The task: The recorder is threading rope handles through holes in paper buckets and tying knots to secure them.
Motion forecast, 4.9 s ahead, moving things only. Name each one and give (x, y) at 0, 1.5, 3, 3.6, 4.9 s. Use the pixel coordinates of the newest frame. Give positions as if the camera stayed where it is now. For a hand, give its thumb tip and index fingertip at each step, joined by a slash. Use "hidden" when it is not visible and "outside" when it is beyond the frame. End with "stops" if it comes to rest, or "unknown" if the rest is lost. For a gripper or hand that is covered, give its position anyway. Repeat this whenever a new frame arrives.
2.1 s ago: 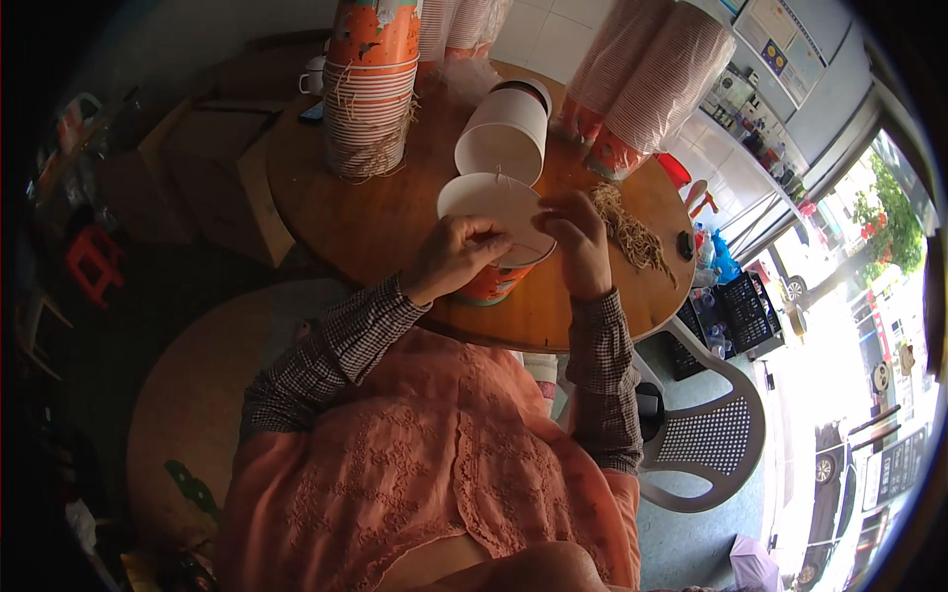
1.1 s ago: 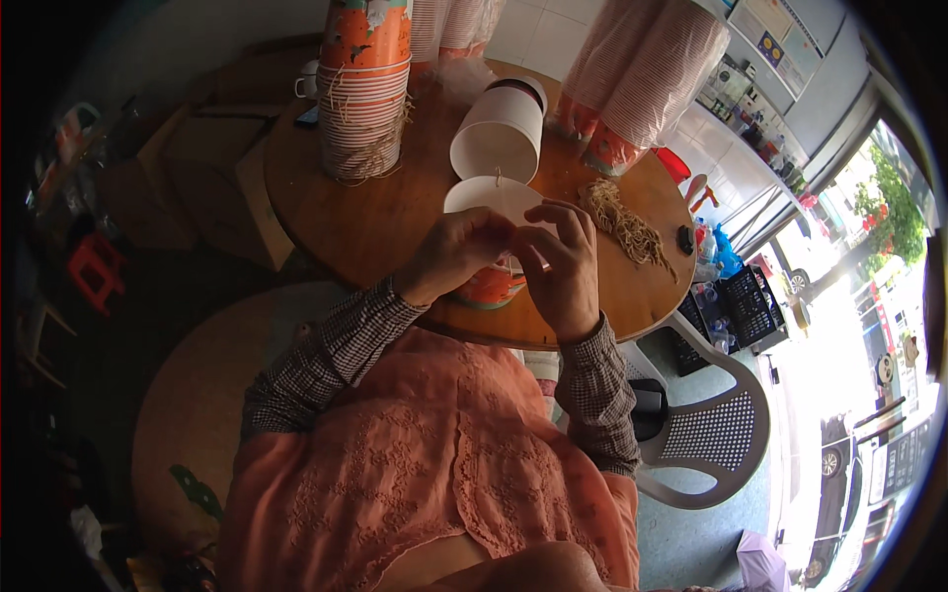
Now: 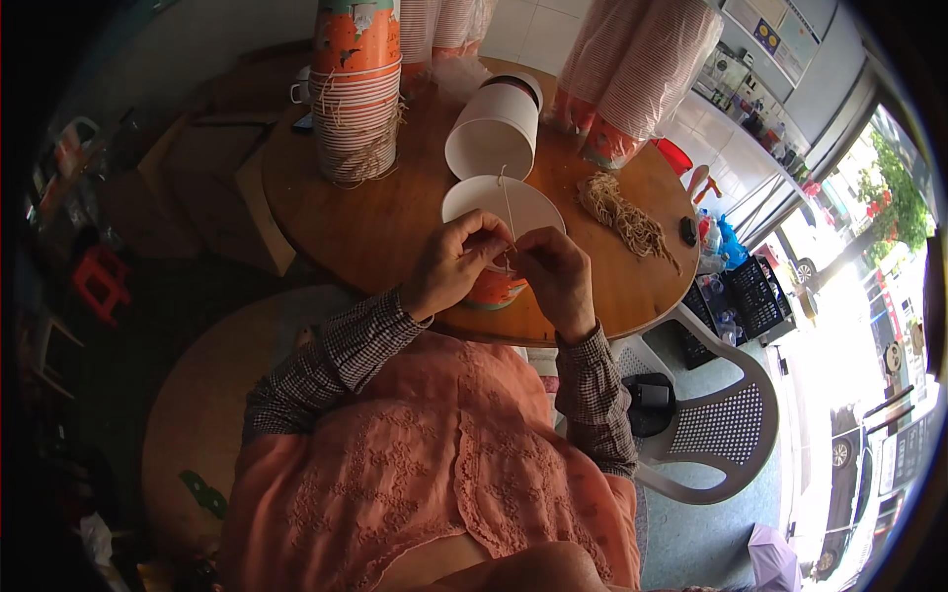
orange printed paper bucket: (501, 237) (500, 238) (499, 239) (494, 249) (492, 120)
tan rope handle: (511, 222) (511, 222) (516, 225) (524, 207) hidden
left hand: (506, 240)/(509, 238) (505, 245)/(510, 240) (504, 274)/(502, 269) (509, 247)/(505, 241) (429, 89)/(426, 82)
right hand: (516, 253)/(520, 248) (522, 255)/(524, 245) (543, 240)/(543, 237) (521, 230)/(523, 216) (531, 309)/(531, 286)

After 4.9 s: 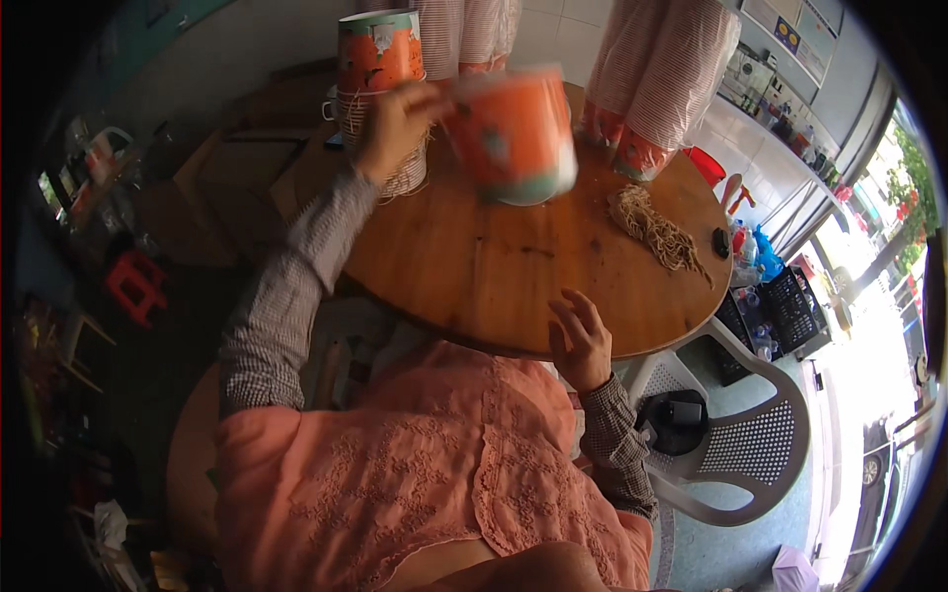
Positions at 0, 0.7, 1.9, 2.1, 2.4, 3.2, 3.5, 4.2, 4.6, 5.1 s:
orange printed paper bucket: (511, 136) (379, 48) stops
tan rope handle: hidden hidden hidden (619, 214) (602, 225) (577, 282) (555, 240) (549, 261) stops
left hand: (448, 107)/(445, 100) (340, 78)/(341, 85) (523, 212)/(527, 208) (551, 227)/(555, 221) (580, 246)/(586, 235) (557, 289)/(558, 293) (537, 239)/(544, 239) (513, 212)/(501, 238) (534, 215)/(524, 217) (534, 226)/(535, 220)
right hand: (557, 326)/(556, 302) (540, 335)/(538, 317) (635, 216)/(635, 219) (612, 219)/(613, 221) (581, 204)/(581, 204) (609, 191)/(604, 189) (557, 210)/(554, 211) (530, 233)/(528, 234) (552, 216)/(546, 213) (548, 234)/(544, 235)

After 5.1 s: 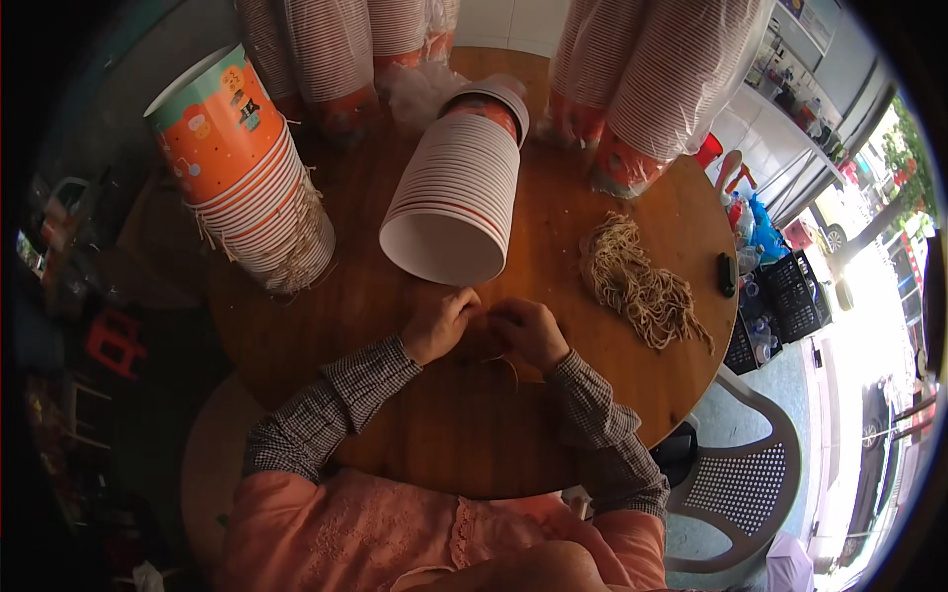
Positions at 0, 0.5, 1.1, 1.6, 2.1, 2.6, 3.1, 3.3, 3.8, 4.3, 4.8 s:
orange printed paper bucket: (443, 244) (443, 244) (434, 235) (417, 229) (412, 233) (427, 228) (425, 226) (439, 220) (415, 228) (422, 228) (437, 229)
tan rope handle: (504, 348) (502, 344) (505, 287) (498, 312) (491, 314) (509, 320) (507, 317) (508, 294) (470, 322) (465, 325) (462, 320)
stack of nested white-rimmed paper buckets: (465, 167) (465, 167) (465, 167) (451, 154) (450, 159) (456, 155) (449, 146) (463, 141) stops
left hand: (477, 310)/(477, 304) (476, 318)/(483, 305) (467, 280)/(469, 270) (461, 273)/(460, 272) (454, 280)/(456, 273) (420, 256)/(413, 245) (380, 235)/(372, 218) (388, 246)/(378, 210) (444, 300)/(436, 275) (432, 304)/(430, 287) (429, 302)/(429, 282)
right hand: (497, 318)/(494, 315) (500, 320)/(499, 312) (508, 278)/(505, 279) (495, 274)/(487, 276) (485, 281)/(480, 278) (505, 270)/(502, 272) (503, 256)/(498, 258) (499, 249)/(496, 251) (462, 304)/(461, 302) (454, 315)/(451, 316) (454, 311)/(449, 310)

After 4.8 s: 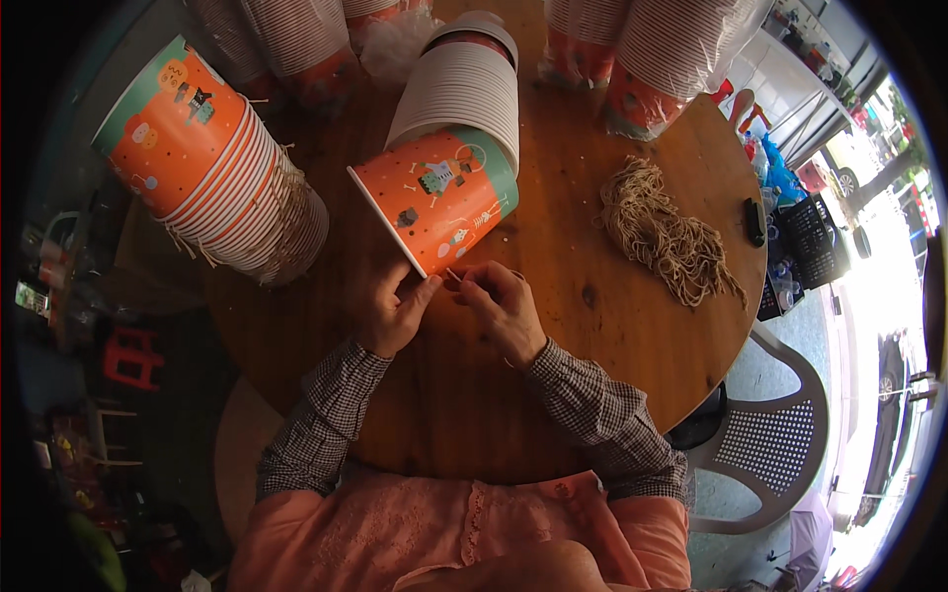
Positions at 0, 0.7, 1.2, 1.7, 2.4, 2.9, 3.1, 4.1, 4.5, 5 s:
orange printed paper bucket: (437, 197) (440, 196) (428, 201) (423, 205) (413, 203) (413, 194) (414, 197) (421, 196) stops
tan rope handle: (477, 293) (470, 292) (471, 292) (470, 278) (500, 284) (523, 289) (526, 288) (539, 288) (533, 292) (518, 282)
left hand: (438, 278)/(435, 255) (436, 284)/(436, 270) (447, 284)/(445, 270) (445, 283)/(448, 270) (497, 291)/(500, 283) (507, 259)/(509, 245) (509, 266)/(510, 257) (502, 259)/(504, 244) (505, 262)/(505, 247) (509, 262)/(515, 262)
right hand: (467, 284)/(462, 283) (468, 285)/(469, 279) (468, 288)/(469, 282) (466, 282)/(469, 273) (485, 281)/(480, 258) (527, 280)/(526, 273) (532, 275)/(532, 267) (547, 269)/(545, 266) (540, 275)/(539, 273) (540, 284)/(535, 276)

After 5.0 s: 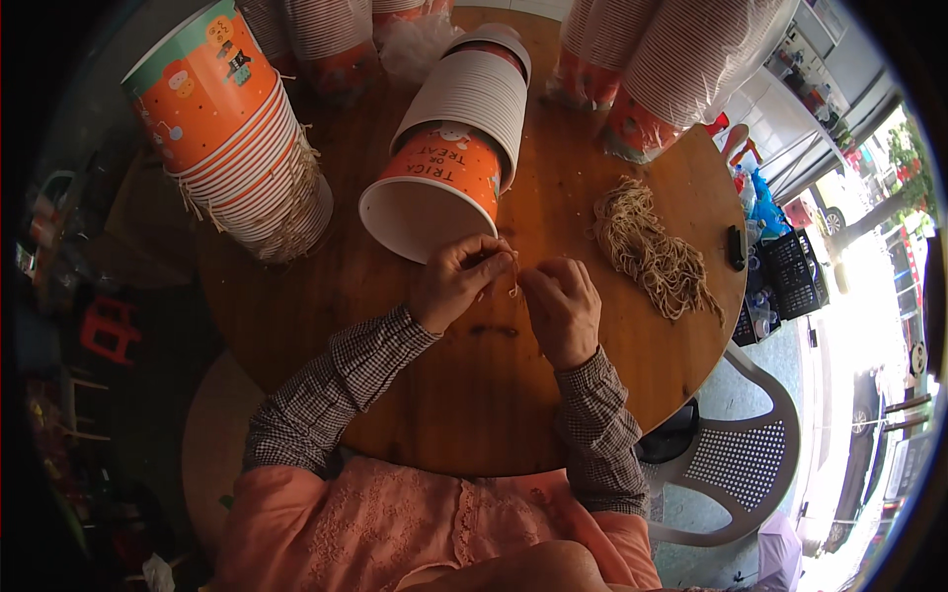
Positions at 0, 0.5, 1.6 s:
left hand: (508, 259)/(513, 260) (520, 285)/(521, 278) (514, 278)/(514, 265)

